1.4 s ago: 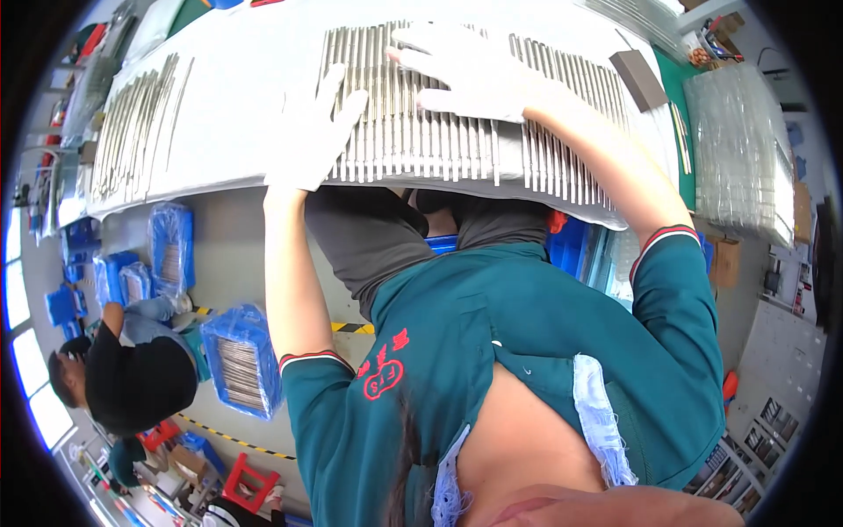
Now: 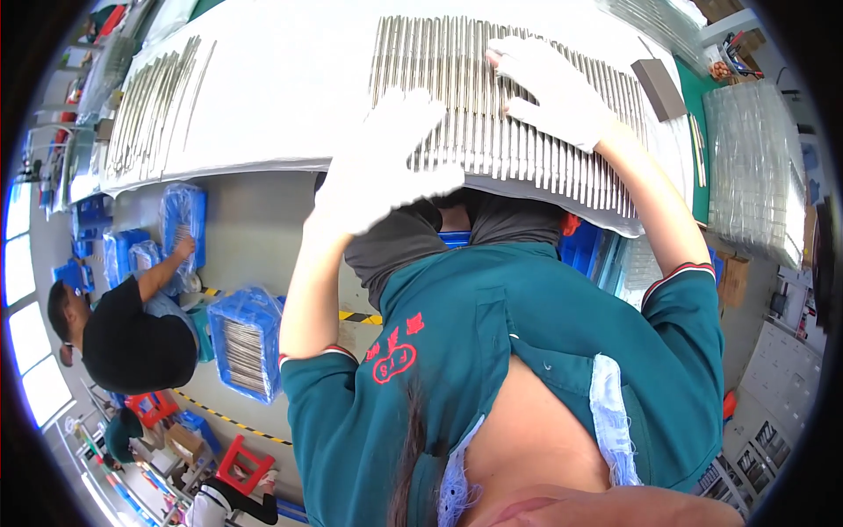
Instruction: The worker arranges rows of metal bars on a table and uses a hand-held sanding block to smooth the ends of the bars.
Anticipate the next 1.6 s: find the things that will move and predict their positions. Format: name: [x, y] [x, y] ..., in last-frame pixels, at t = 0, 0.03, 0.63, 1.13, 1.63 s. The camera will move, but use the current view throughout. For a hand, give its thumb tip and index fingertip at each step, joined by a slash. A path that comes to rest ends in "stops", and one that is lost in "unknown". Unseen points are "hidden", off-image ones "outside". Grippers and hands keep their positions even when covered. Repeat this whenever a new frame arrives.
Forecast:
dark sanding block: [659, 88] [659, 88] [660, 76] [643, 48] [560, 74]
left hand: [440, 163]/[433, 113] [441, 167]/[435, 118] [458, 168]/[459, 135] [472, 10]/[448, 1] [453, 40]/[461, 65]
right hand: [505, 105]/[489, 54] [517, 100]/[505, 50] [661, 93]/[674, 74] [657, 72]/[665, 46] [588, 91]/[585, 41]

